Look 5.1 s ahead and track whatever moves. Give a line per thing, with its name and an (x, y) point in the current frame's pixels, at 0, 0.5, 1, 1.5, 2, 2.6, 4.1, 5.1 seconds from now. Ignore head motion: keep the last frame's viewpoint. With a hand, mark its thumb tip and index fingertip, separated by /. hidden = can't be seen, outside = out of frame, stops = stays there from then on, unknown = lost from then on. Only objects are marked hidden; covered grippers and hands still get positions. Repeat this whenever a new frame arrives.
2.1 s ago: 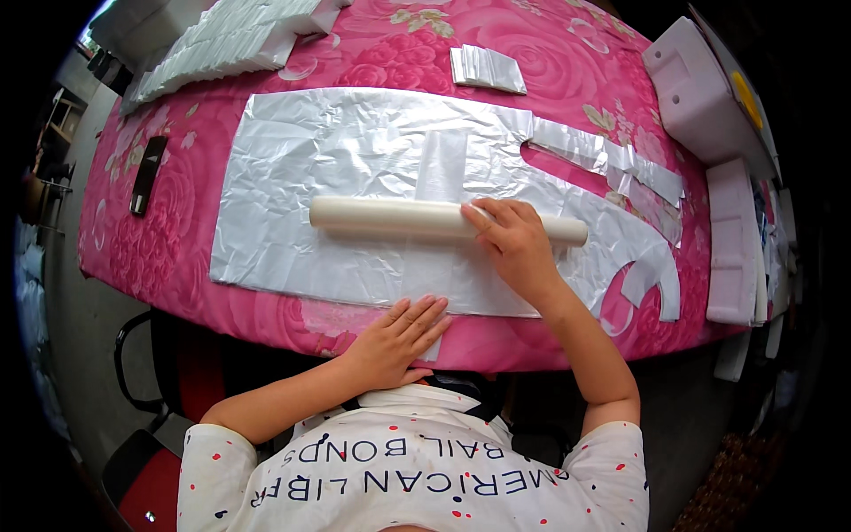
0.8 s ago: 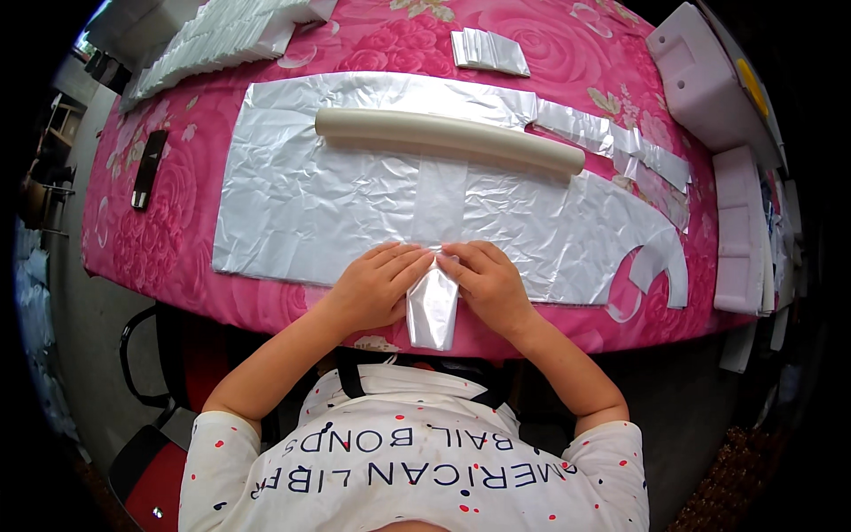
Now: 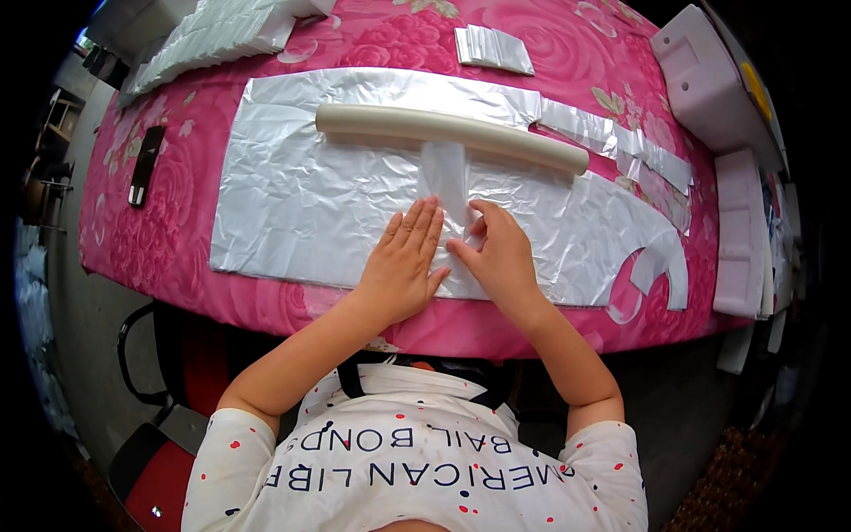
thin white plastic apron: (444, 197) (445, 196) (454, 239) (455, 248) (456, 248) (459, 251) (461, 250) (468, 232)
left hand: (444, 269)/(438, 211) (420, 239)/(439, 199) (420, 284)/(445, 262) (415, 287)/(443, 266) (432, 277)/(447, 256) (436, 296)/(445, 289) (428, 285)/(444, 257) (486, 277)/(463, 193)
right hand: (458, 241)/(469, 209) (458, 240)/(454, 193) (473, 267)/(461, 249) (477, 278)/(465, 262) (478, 280)/(473, 270) (473, 297)/(470, 291) (479, 275)/(473, 262) (474, 241)/(481, 250)

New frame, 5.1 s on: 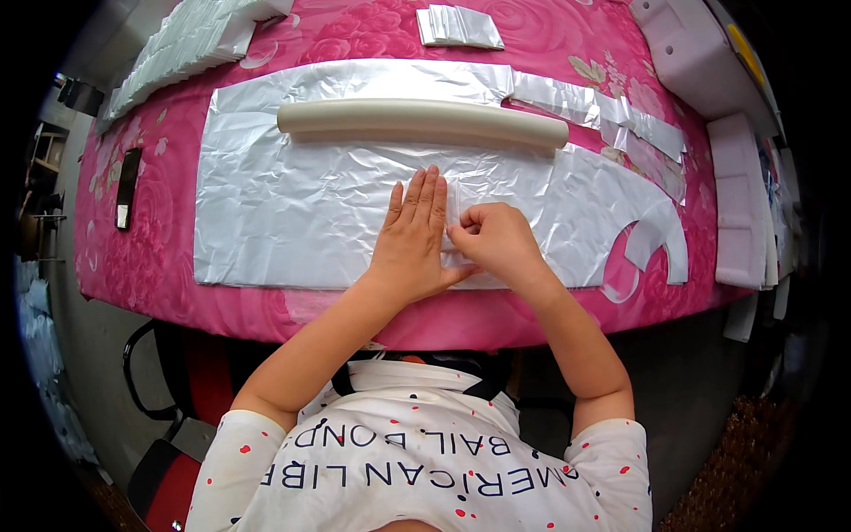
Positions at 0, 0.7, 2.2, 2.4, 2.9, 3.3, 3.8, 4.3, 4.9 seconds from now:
white plastic tube: (423, 120) (423, 120) (438, 132) (420, 207) (457, 217) (459, 219) (468, 222) (471, 221) (486, 222)
thin white plastic apron: (444, 221) (425, 214) (500, 33) stops
thin white plastic apron: (366, 177) (366, 177) (366, 177) (366, 177) (465, 193) (472, 190) (488, 196) (480, 195) (516, 196)
left hand: (470, 265)/(439, 180) (359, 328)/(362, 306) (354, 312)/(346, 258) (409, 270)/(399, 202) (462, 268)/(467, 199) (465, 269)/(476, 204) (468, 272)/(483, 198) (472, 271)/(488, 201) (511, 277)/(517, 211)
right hand: (454, 229)/(464, 237) (382, 234)/(389, 180) (491, 163)/(493, 120) (455, 257)/(465, 212) (631, 232)/(646, 221) (688, 246)/(700, 237) (564, 203)/(579, 171) (669, 232)/(670, 231) (617, 234)/(631, 226)

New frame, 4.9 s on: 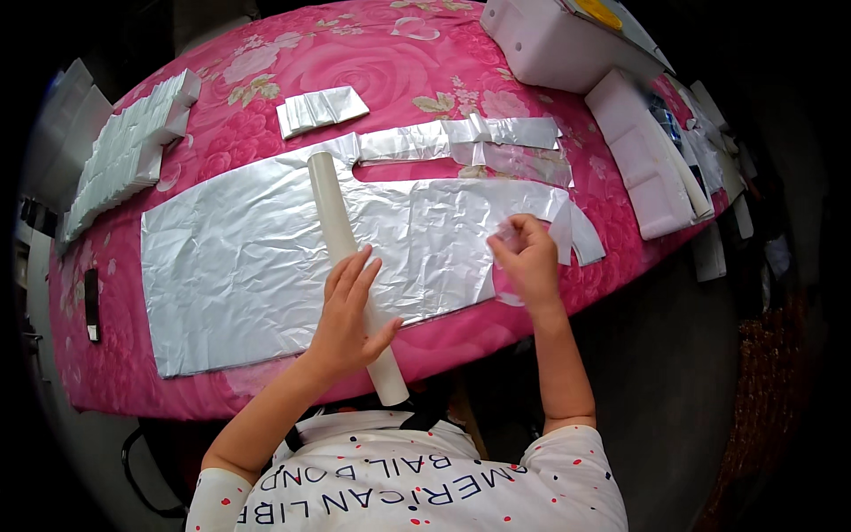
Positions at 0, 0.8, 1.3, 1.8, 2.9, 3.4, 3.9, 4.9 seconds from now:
white plastic tube: (352, 277) (362, 278) (367, 282) (363, 281) (369, 280) (381, 281) (363, 286) (184, 311)
thin white plastic apron: (372, 246) (305, 252) (304, 246) (304, 237) (282, 245) (280, 253) (290, 264) (180, 274)
left hand: (392, 316)/(378, 259) (181, 290)/(178, 264) (352, 301)/(341, 256) (352, 301)/(342, 257) (186, 274)/(187, 264) (198, 237)/(202, 213) (252, 182)/(289, 191) (214, 406)/(177, 386)
right hand: (492, 243)/(505, 230) (376, 377)/(405, 370) (383, 353)/(408, 353) (382, 127)/(365, 133) (288, 264)/(269, 189) (379, 323)/(365, 267) (349, 340)/(328, 285) (159, 331)/(148, 285)

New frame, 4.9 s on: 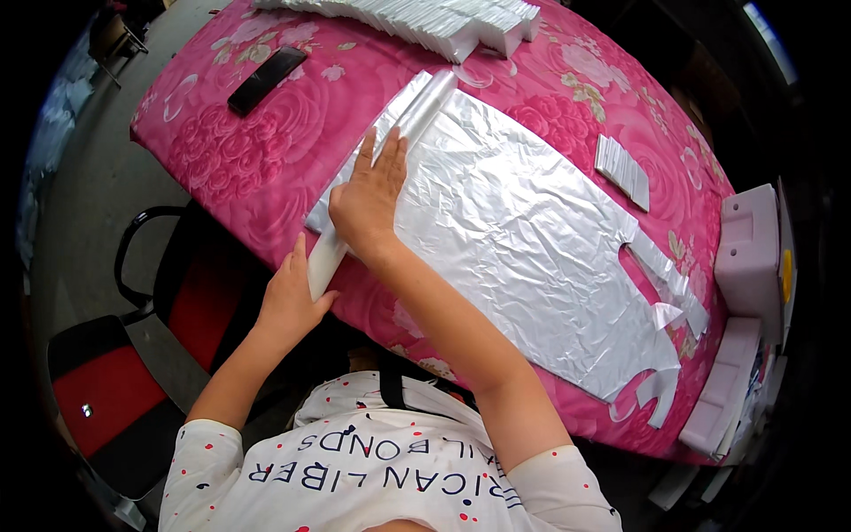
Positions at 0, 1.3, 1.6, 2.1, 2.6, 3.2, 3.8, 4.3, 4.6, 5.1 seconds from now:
white plastic tube: (372, 184) (460, 309) (442, 316) (432, 329) (388, 347) (531, 291) (536, 294) (578, 311) (553, 285) (589, 224)
thin white plastic apron: (395, 150) (499, 297) (495, 300) (479, 312) (587, 291) (549, 261) (548, 274) (542, 290) (529, 295) (528, 307)
left hand: (334, 293)/(308, 241) (417, 331)/(417, 358) (398, 369)/(400, 371) (395, 373)/(400, 368) (339, 380)/(349, 369) (492, 332)/(527, 298) (478, 402)/(507, 347) (463, 387)/(511, 350) (470, 397)/(509, 363) (458, 376)/(478, 366)
right hand: (345, 181)/(378, 135) (565, 243)/(562, 237) (594, 246)/(588, 238) (559, 265)/(553, 273) (654, 275)/(649, 277) (601, 231)/(596, 238) (543, 315)/(556, 286) (588, 338)/(601, 311) (565, 301)/(568, 275) (555, 310)/(547, 280)

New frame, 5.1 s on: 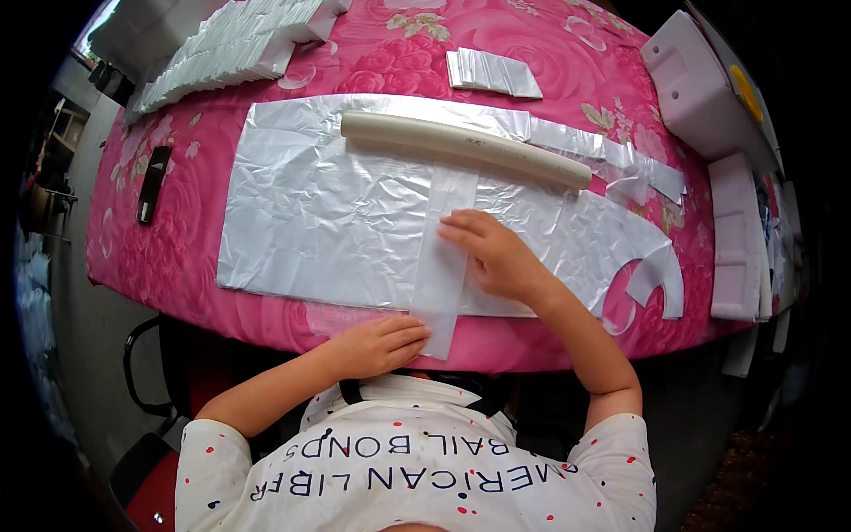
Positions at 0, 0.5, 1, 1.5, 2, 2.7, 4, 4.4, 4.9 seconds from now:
thin white plastic apron: (443, 261) (445, 260) (449, 210) (453, 208) (453, 215) (448, 228) (409, 255) (345, 337) (475, 120)
left hand: (410, 358)/(422, 340) (412, 367)/(432, 264) (432, 255)/(421, 203) (450, 275)/(448, 221) (427, 262)/(449, 233) (432, 238)/(403, 195) (343, 364)/(355, 366) (336, 361)/(342, 361) (356, 360)/(353, 346)
right hand: (476, 250)/(445, 226) (463, 282)/(446, 264) (461, 227)/(471, 252) (464, 249)/(472, 211) (474, 244)/(458, 222) (464, 234)/(467, 249) (366, 270)/(374, 221) (315, 369)/(300, 334) (483, 126)/(481, 127)

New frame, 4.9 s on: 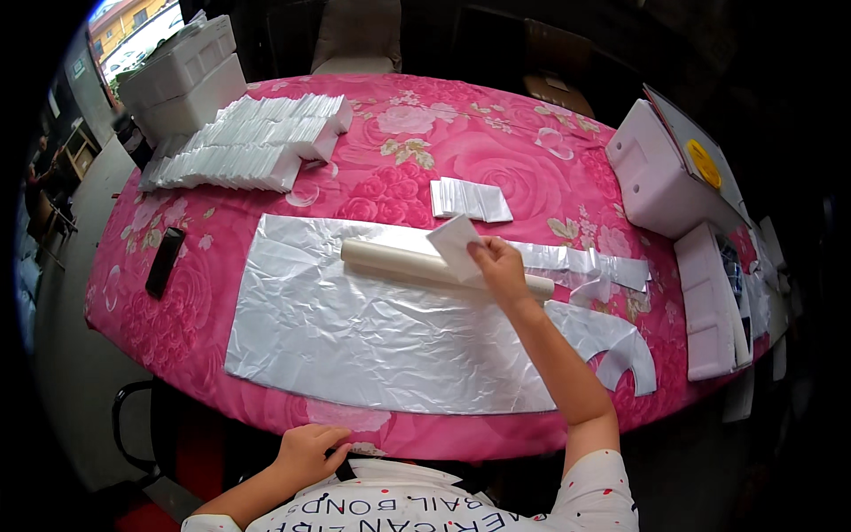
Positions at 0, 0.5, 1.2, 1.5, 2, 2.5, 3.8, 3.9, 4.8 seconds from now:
white plastic tube: (447, 269) (447, 269) (438, 335) (451, 344) (454, 362) (454, 364) (455, 365) (453, 364) (464, 370)
thin white plastic apron: (459, 247) (497, 207) stops
thin white plastic apron: (406, 326) (406, 326) (406, 326) (406, 326) (483, 341) (484, 342) (391, 321) (389, 320) (411, 318)
left hand: (350, 447)/(348, 435) (334, 435)/(335, 423) (441, 382)/(433, 326) (458, 385)/(455, 332) (464, 396)/(465, 371) (461, 397)/(478, 343) (285, 319)/(288, 315) (275, 316)/(278, 311) (448, 369)/(454, 330)
right hand: (465, 253)/(464, 253) (475, 249)/(488, 222) (458, 378)/(464, 341) (521, 372)/(532, 339) (644, 349)/(658, 338) (531, 364)/(548, 333) (443, 445)/(474, 435) (439, 448)/(469, 438) (465, 331)/(473, 341)

